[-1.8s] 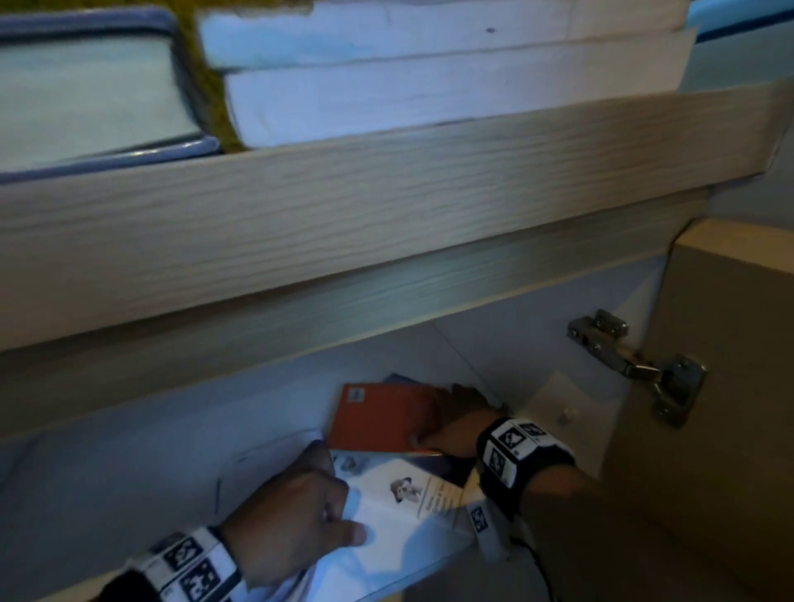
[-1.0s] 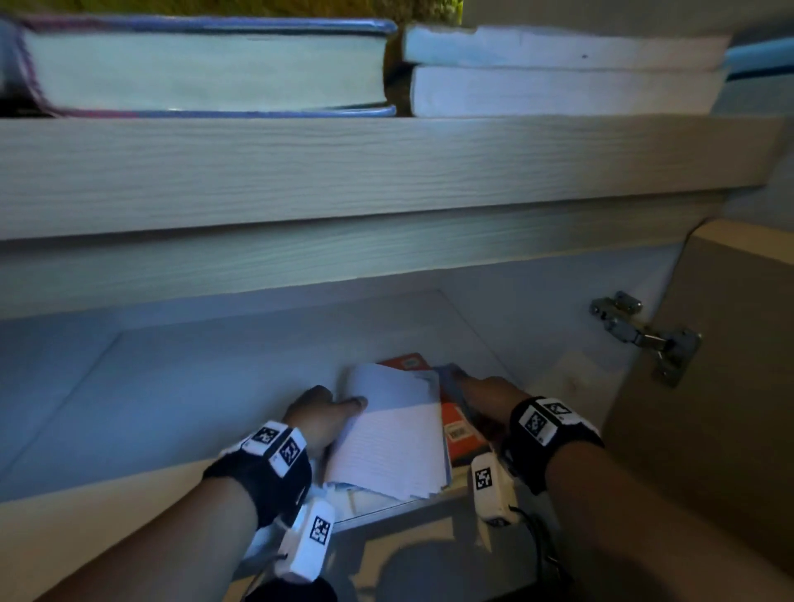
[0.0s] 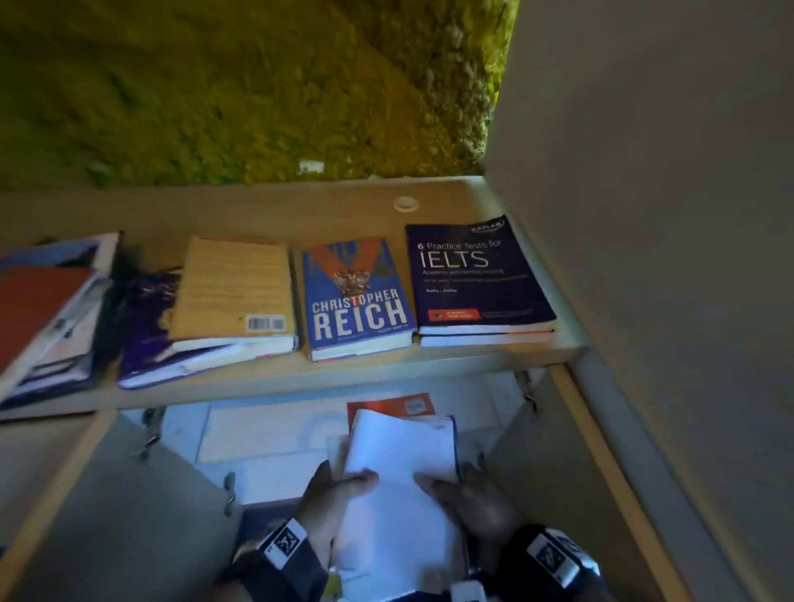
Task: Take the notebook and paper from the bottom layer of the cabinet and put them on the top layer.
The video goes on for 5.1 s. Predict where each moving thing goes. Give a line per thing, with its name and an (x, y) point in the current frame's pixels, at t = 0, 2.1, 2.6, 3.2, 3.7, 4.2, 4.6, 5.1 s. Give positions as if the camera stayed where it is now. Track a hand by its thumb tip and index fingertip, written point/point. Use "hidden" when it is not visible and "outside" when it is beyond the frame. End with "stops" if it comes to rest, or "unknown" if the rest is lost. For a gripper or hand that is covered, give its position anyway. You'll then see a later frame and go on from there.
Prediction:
blue spiral notebook: (397, 496) (315, 240) (308, 220) (286, 214) (330, 165) (273, 197) (276, 159) (269, 137)
orange Constitution booklet: (391, 406) (303, 254) (303, 254) (303, 254) (303, 254) (321, 210) (309, 191) (249, 126)
left hand: (387, 483)/(378, 475) (279, 240)/(281, 249) (273, 231)/(267, 258) (257, 226)/(260, 214) (260, 225)/(252, 207) (248, 207)/(241, 179) (248, 179)/(257, 155) (236, 164)/(243, 148)
right hand: (422, 483)/(421, 479) (371, 245)/(375, 237) (360, 195)/(357, 195) (323, 211)/(341, 246) (327, 186)/(333, 178) (321, 272)/(326, 265) (319, 280)/(323, 272) (310, 177)/(310, 174)

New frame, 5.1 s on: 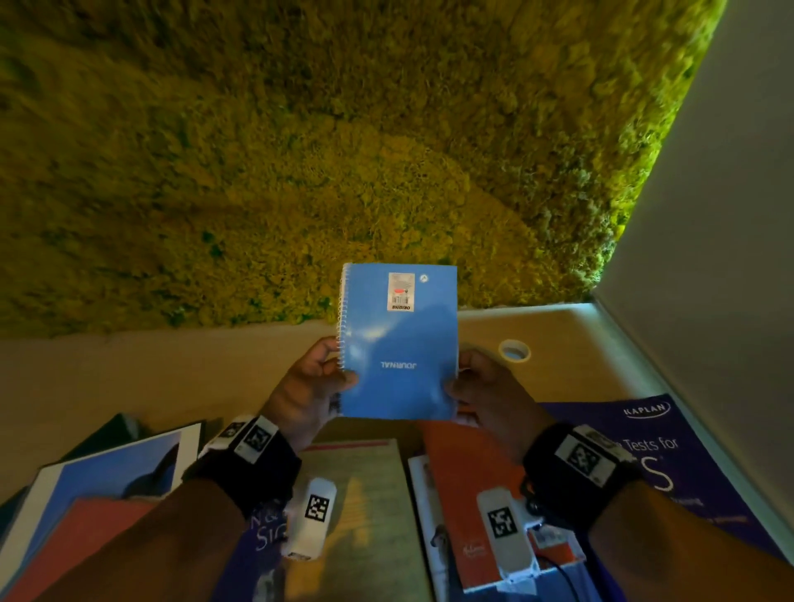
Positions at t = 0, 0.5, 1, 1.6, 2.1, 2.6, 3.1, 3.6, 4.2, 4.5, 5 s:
blue spiral notebook: (398, 341) (397, 388) (376, 364) (355, 372) (355, 372) (355, 372) (355, 372) (362, 366) (364, 374) stops
orange Constitution booklet: (478, 496) (478, 496) (478, 496) (516, 501) (530, 478) (429, 372) (419, 322) (459, 358) (464, 351) stops
blue mountain-cover notebook: (546, 590) (546, 590) (546, 590) (546, 590) (546, 590) (546, 590) (546, 590) (546, 590) (537, 515) (552, 559) (568, 550)
white notebook with cartoon pictures: (428, 528) (428, 528) (428, 528) (428, 528) (428, 528) (428, 528) (428, 528) (428, 528) (428, 528) (428, 528) (508, 562)
left hand: (359, 381)/(362, 349) (345, 393)/(346, 347) (346, 372)/(348, 346) (453, 448)/(434, 387) (465, 412)/(468, 375) (393, 403)/(391, 397) (383, 364)/(380, 361) (388, 405)/(364, 402) (474, 448)/(444, 458) (481, 468)/(449, 434) (433, 420)/(446, 401)
right hand: (446, 388)/(442, 378) (441, 367)/(430, 339) (451, 400)/(447, 382) (527, 468)/(518, 447) (475, 425)/(464, 400) (462, 368)/(452, 351) (466, 353)/(459, 320) (461, 389)/(466, 392) (522, 428)/(533, 434) (528, 461)/(535, 445) (469, 372)/(467, 368)

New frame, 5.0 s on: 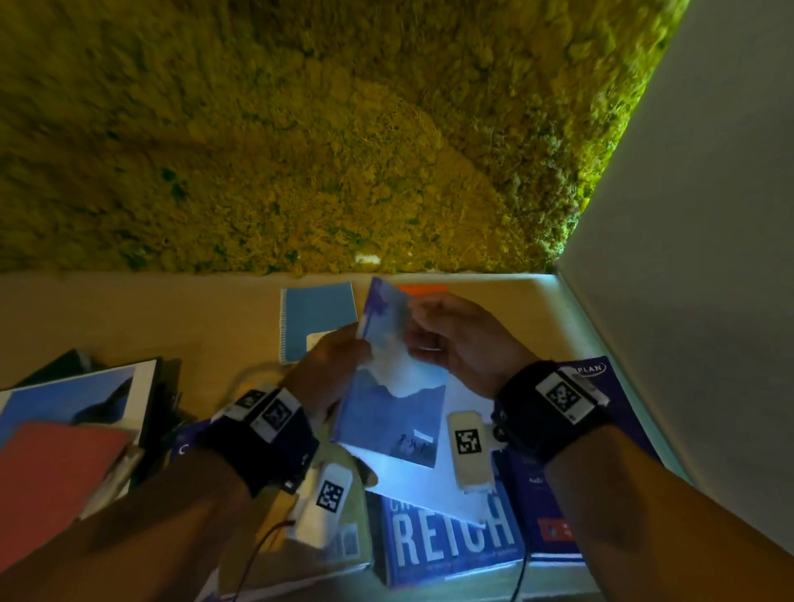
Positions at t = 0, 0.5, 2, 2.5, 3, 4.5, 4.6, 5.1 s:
blue mountain-cover notebook: (395, 375) (336, 342) (325, 333) (309, 302) (315, 308) (317, 350) stops
white notebook with cartoon pictures: (428, 478) (422, 460) (420, 460) (420, 460) (420, 460) (343, 293) (333, 285) (319, 309)
left hand: (376, 357)/(393, 344) (305, 328)/(334, 315) (289, 330)/(288, 338) (284, 331)/(282, 320) (312, 333)/(298, 336) (322, 326)/(317, 289) (309, 320)/(304, 281) (307, 331)/(296, 318)
right hand: (414, 316)/(414, 313) (409, 411)/(398, 408) (383, 329)/(384, 340) (348, 313)/(343, 314) (338, 342)/(342, 344) (366, 305)/(366, 297) (354, 297)/(354, 292) (366, 329)/(362, 327)

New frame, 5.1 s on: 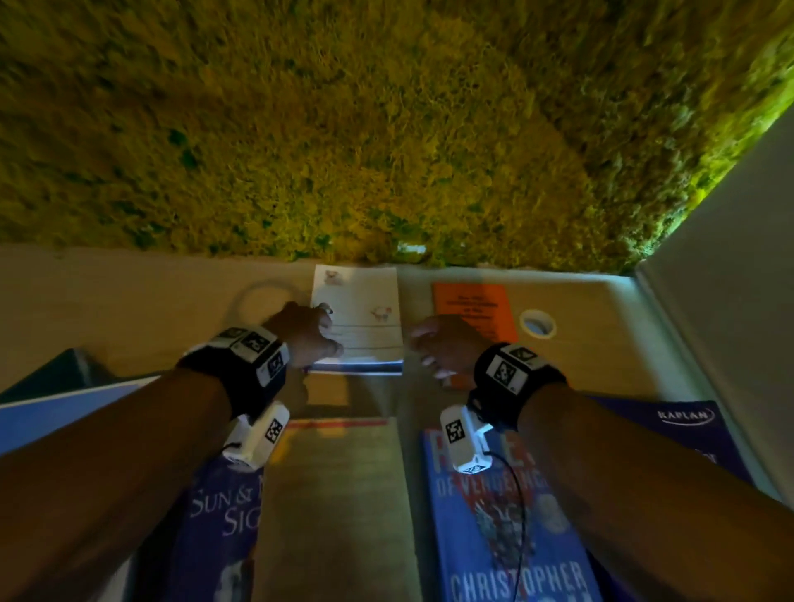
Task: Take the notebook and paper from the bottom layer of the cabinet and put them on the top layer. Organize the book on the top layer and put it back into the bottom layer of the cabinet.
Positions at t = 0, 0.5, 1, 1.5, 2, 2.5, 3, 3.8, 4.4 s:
Rules of Vengeance hardcover book: (506, 521) (513, 545) (509, 534) (474, 485) (493, 512) (490, 593) stops
yellow Strange Angels book: (335, 515) (335, 515) (335, 515) (335, 515) (335, 515) (341, 535) (338, 536) (348, 567) (560, 575)
left hand: (345, 347)/(330, 325) (489, 477)/(452, 421) (489, 439)/(482, 439) (454, 414)/(464, 402) (511, 457)/(488, 421) (311, 540)/(286, 515) (295, 567)/(302, 528) (299, 484)/(306, 440) (515, 511)/(485, 472)
right hand: (416, 346)/(410, 341) (521, 443)/(519, 425) (557, 457)/(551, 416) (534, 501)/(519, 476) (563, 501)/(565, 458) (381, 561)/(383, 511) (374, 499)/(369, 470) (418, 506)/(405, 480) (567, 501)/(559, 485)

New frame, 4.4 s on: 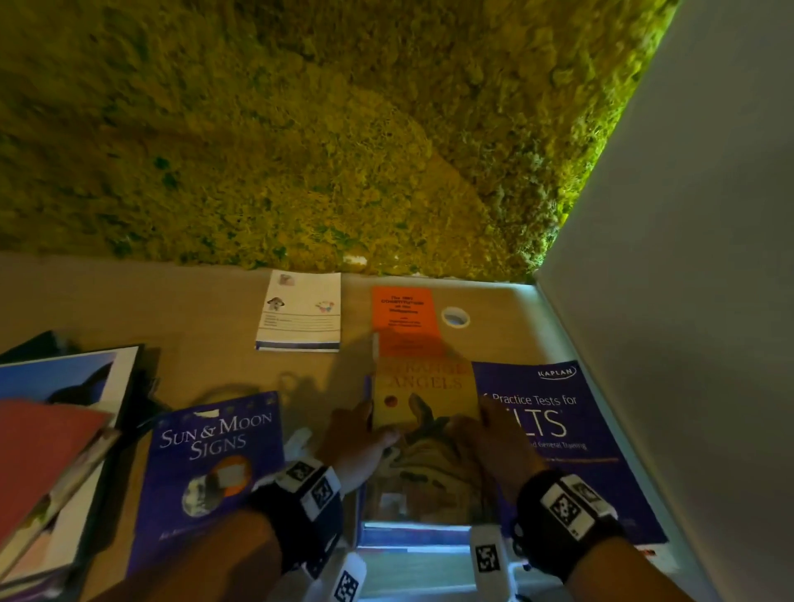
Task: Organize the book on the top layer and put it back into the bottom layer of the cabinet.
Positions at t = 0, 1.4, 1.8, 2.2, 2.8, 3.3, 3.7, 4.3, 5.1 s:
yellow Strange Angels book: (424, 441) (372, 407) stops
Sun & Moon Signs book: (211, 478) (226, 474) (304, 392) (423, 439) (376, 437) stops
red notebook with blue ribbon: (37, 453) (37, 453) (37, 453) (37, 453) (37, 453) outside outside outside (171, 338)
Meat Dishes cookbook: (62, 496) (62, 496) (62, 496) (62, 496) (62, 496) (21, 540) (57, 524) (218, 450) (265, 456)
large book with blue photo cover: (72, 382) (72, 382) (72, 382) (72, 382) (72, 382) (72, 382) (72, 382) (148, 387) (81, 408)
left hand: (408, 422)/(395, 409) (192, 465)/(200, 430) (266, 385)/(278, 355) (390, 413)/(393, 390) (278, 427)/(277, 397) outside outside outside (136, 353)/(164, 329)
right hand: (450, 418)/(448, 413) (234, 450)/(278, 439) (344, 377)/(353, 349) (447, 426)/(470, 438) (335, 385)/(337, 381) (38, 504)/(87, 498) (67, 484)/(79, 495) (244, 418)/(238, 432) (250, 362)/(245, 339)

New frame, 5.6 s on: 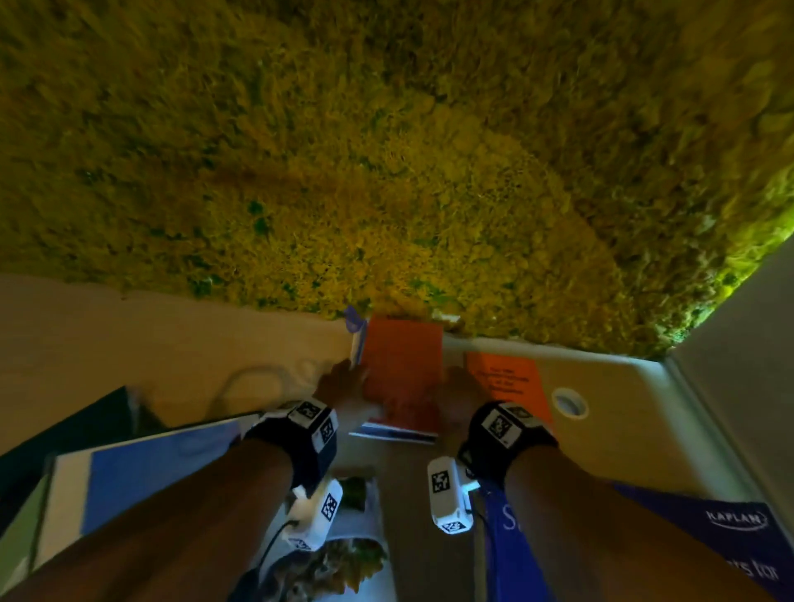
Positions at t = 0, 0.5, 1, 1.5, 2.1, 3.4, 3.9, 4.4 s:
red notebook with blue ribbon: (401, 372) (387, 383) (315, 440) stops
Meat Dishes cookbook: (335, 559) (335, 559) (344, 576) outside (371, 471) (513, 418) stops
large book with blue photo cover: (143, 484) (143, 484) (143, 484) (143, 484) (143, 484) (143, 484) (143, 484) (180, 587)
left hand: (396, 412)/(373, 375) (363, 442)/(360, 388) (202, 567)/(206, 513) outside (280, 456)/(284, 459) (487, 416)/(470, 426) (452, 425)/(457, 423) (141, 550)/(139, 538)
right hand: (425, 387)/(422, 382) (414, 392)/(417, 388) (320, 547)/(366, 502) (362, 582)/(344, 562) (457, 440)/(482, 384) (542, 406)/(544, 416) (573, 372)/(574, 378) (241, 556)/(269, 542)

